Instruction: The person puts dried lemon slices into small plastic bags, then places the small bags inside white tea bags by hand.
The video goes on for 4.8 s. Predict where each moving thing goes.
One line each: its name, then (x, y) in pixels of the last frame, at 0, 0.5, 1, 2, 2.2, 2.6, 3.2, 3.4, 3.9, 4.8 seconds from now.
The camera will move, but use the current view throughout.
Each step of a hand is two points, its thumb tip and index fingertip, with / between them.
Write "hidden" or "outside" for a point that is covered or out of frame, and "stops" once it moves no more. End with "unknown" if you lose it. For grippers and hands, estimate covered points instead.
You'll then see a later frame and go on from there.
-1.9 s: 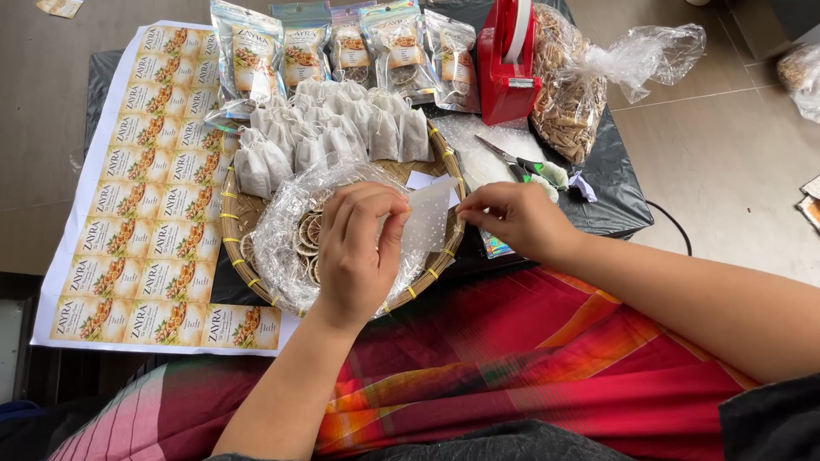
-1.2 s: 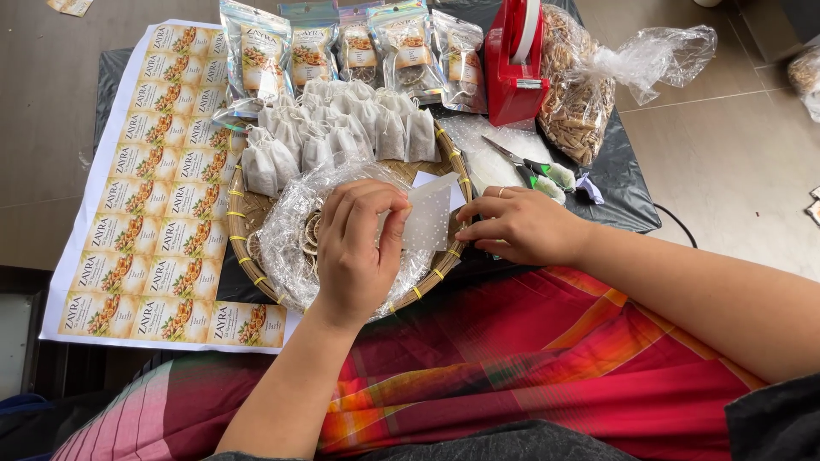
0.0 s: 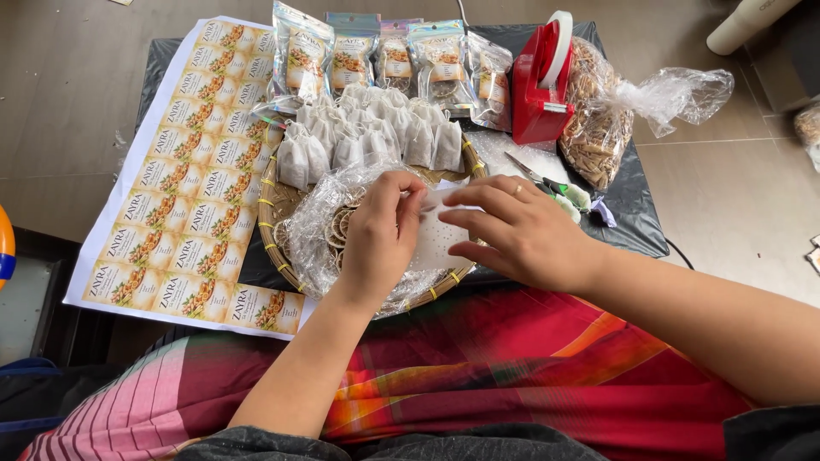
small translucent dotted plastic bag: (438, 230) (398, 197) (424, 200) (441, 230) (438, 228) (436, 226) (435, 221) (427, 214) (390, 200) (395, 200)
white filled tea bag: (418, 142) (418, 142) (418, 142) (418, 142) (418, 142) (418, 142) (418, 142) (418, 142) (418, 142) (427, 122)
left hand: (420, 189)/(417, 189) (379, 176)/(378, 177) (423, 203)/(426, 203) (446, 253)/(456, 191) (441, 252)/(448, 193) (437, 258)/(436, 194) (431, 251)/(427, 193) (419, 244)/(414, 186) (389, 236)/(370, 178) (403, 238)/(374, 184)
right hand: (445, 246)/(443, 220) (396, 203)/(402, 198) (433, 234)/(434, 226) (455, 233)/(439, 235) (450, 238)/(442, 239) (447, 236)/(439, 235) (459, 234)/(442, 233) (463, 220)/(447, 223) (454, 139)/(438, 106) (428, 138)/(422, 110)

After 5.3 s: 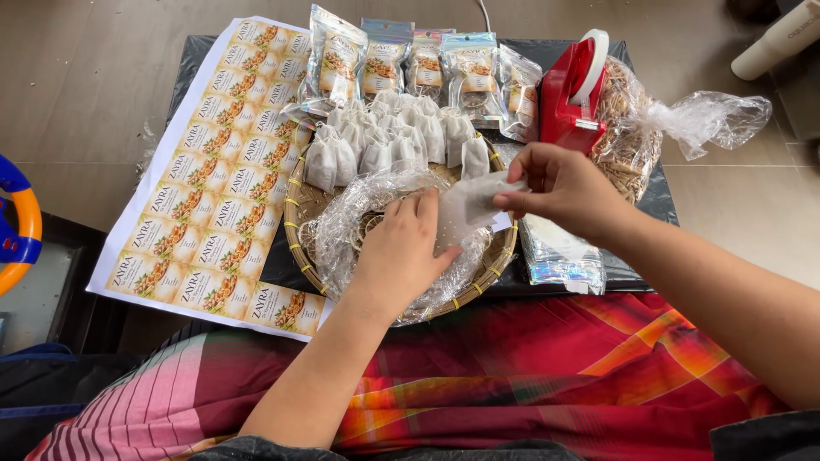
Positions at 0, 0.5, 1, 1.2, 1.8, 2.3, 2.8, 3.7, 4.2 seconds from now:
small translucent dotted plastic bag: (461, 211) (472, 219) (471, 218) (476, 208) (487, 217) (481, 217) (477, 214) (468, 205) (468, 201)
white filled tea bag: (482, 197) (477, 214) (472, 225) (474, 218) (481, 232) (477, 229) (470, 226) (465, 216) (466, 214)
left hand: (455, 251)/(432, 194) (467, 255)/(448, 195) (491, 252)/(457, 184) (468, 242)/(464, 205) (455, 219)/(472, 212) (485, 241)/(479, 206) (483, 239)/(477, 210) (475, 227)/(473, 210) (473, 226)/(471, 217)
right hand: (498, 208)/(506, 189) (486, 198)/(477, 209) (486, 216)/(472, 209) (495, 204)/(484, 197) (493, 236)/(473, 213) (493, 227)/(474, 217) (490, 223)/(487, 189) (485, 206)/(480, 193) (491, 196)/(487, 183)

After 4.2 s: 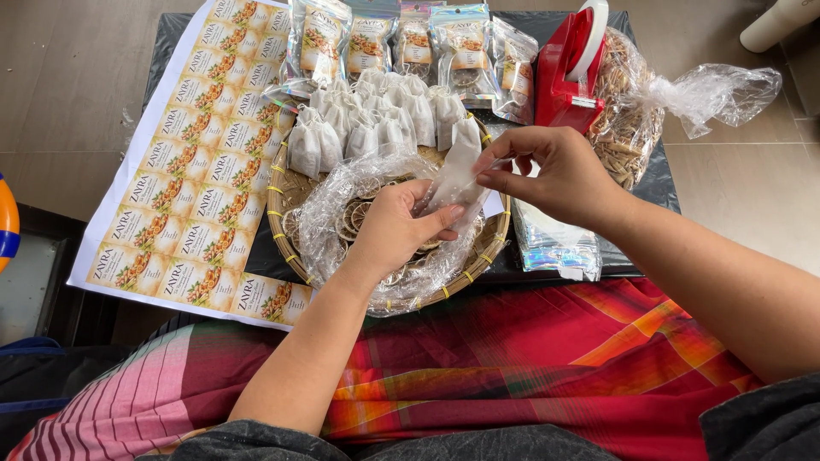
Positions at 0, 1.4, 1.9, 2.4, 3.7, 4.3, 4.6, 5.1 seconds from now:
small translucent dotted plastic bag: (457, 183) (344, 148) (340, 146) (369, 149) (456, 194) (451, 192) stops
white filled tea bag: (452, 197) (343, 168) (339, 166) (365, 171) (445, 211) (442, 213) hidden hidden
dried lemon slice: hidden hidden (389, 218) (430, 178) (455, 196) (448, 198) (446, 205) (444, 210)
left hand: (463, 210)/(462, 200) (352, 171)/(353, 161) (347, 169)/(348, 159) (373, 174)/(375, 166) (459, 217)/(458, 204) stops
right hand: (481, 178)/(477, 164) (393, 237)/(389, 210) (409, 235)/(385, 199) (440, 205)/(426, 160) (471, 186)/(463, 173) (482, 143)/(449, 167) (471, 156)/(450, 176) (465, 208)/(448, 190)

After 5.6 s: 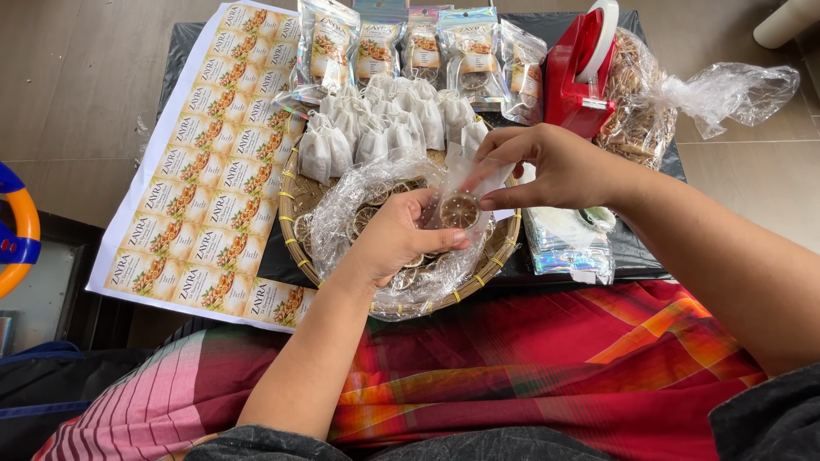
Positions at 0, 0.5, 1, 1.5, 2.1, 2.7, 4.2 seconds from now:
small translucent dotted plastic bag: (461, 197) (462, 195) (461, 195) (458, 196) (457, 197) (459, 196) (482, 234)
dried lemon slice: (459, 213) (461, 212) (458, 213) (454, 215) (453, 213) (456, 214) (471, 253)
left hand: (472, 236)/(472, 207) (467, 240)/(472, 201) (464, 234)/(470, 199) (461, 230)/(466, 197) (466, 224)/(466, 199) (472, 216)/(464, 202) (482, 260)/(491, 238)
right hand: (483, 208)/(462, 187) (483, 212)/(464, 187) (482, 213)/(462, 189) (479, 209)/(461, 192) (469, 212)/(460, 197) (470, 197)/(464, 193) (489, 186)/(462, 159)

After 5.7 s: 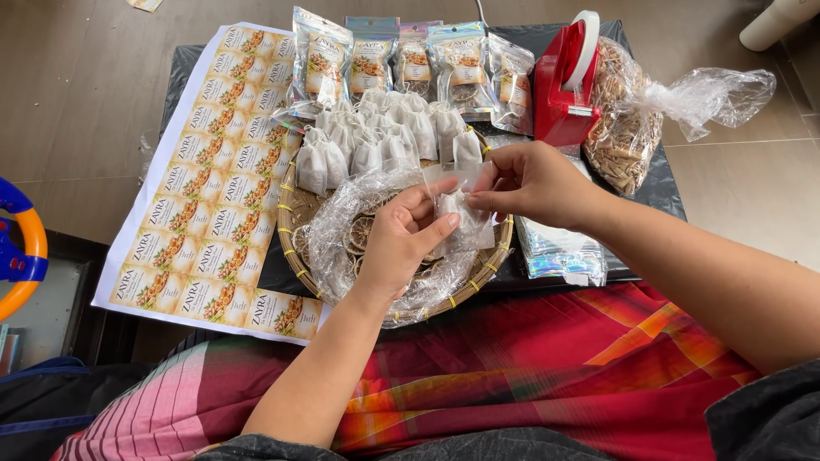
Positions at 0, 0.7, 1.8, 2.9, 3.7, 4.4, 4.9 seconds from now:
small translucent dotted plastic bag: (461, 207) (457, 213) (460, 215) (459, 217) (452, 212) (463, 223) (460, 226)
left hand: (462, 219)/(455, 180) (452, 210)/(453, 190) (451, 203)/(458, 184) (453, 205)/(462, 182) (438, 200)/(444, 182) (448, 206)/(462, 197) (441, 208)/(452, 220)
right hand: (469, 208)/(471, 200) (469, 212)/(474, 204) (478, 184)/(479, 161) (479, 192)/(476, 188) (461, 202)/(463, 179) (476, 202)/(469, 193) (483, 206)/(460, 212)

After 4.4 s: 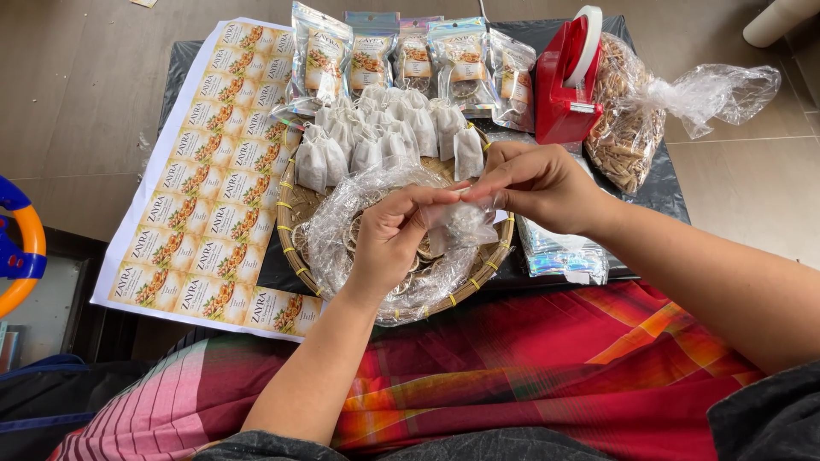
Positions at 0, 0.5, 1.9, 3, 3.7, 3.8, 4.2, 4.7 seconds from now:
small translucent dotted plastic bag: (463, 220) (460, 224) (462, 201) (468, 191) (467, 195) (465, 198) (460, 207) (460, 206)
white filled tea bag: (464, 224) (461, 228) (461, 207) (467, 197) (466, 202) (465, 203) (461, 214) (462, 213)
left hand: (448, 203)/(462, 194) (440, 205)/(452, 217) (446, 199)/(441, 173) (444, 197)/(441, 205) (423, 184)/(436, 182) (452, 195)/(448, 186) (465, 203)/(455, 202) (464, 202)/(454, 202)
right hand: (476, 200)/(469, 191) (483, 203)/(460, 209) (464, 206)/(461, 191) (474, 190)/(473, 180) (470, 195)/(469, 182) (466, 198)/(465, 187) (459, 209)/(459, 194) (459, 210)/(458, 195)

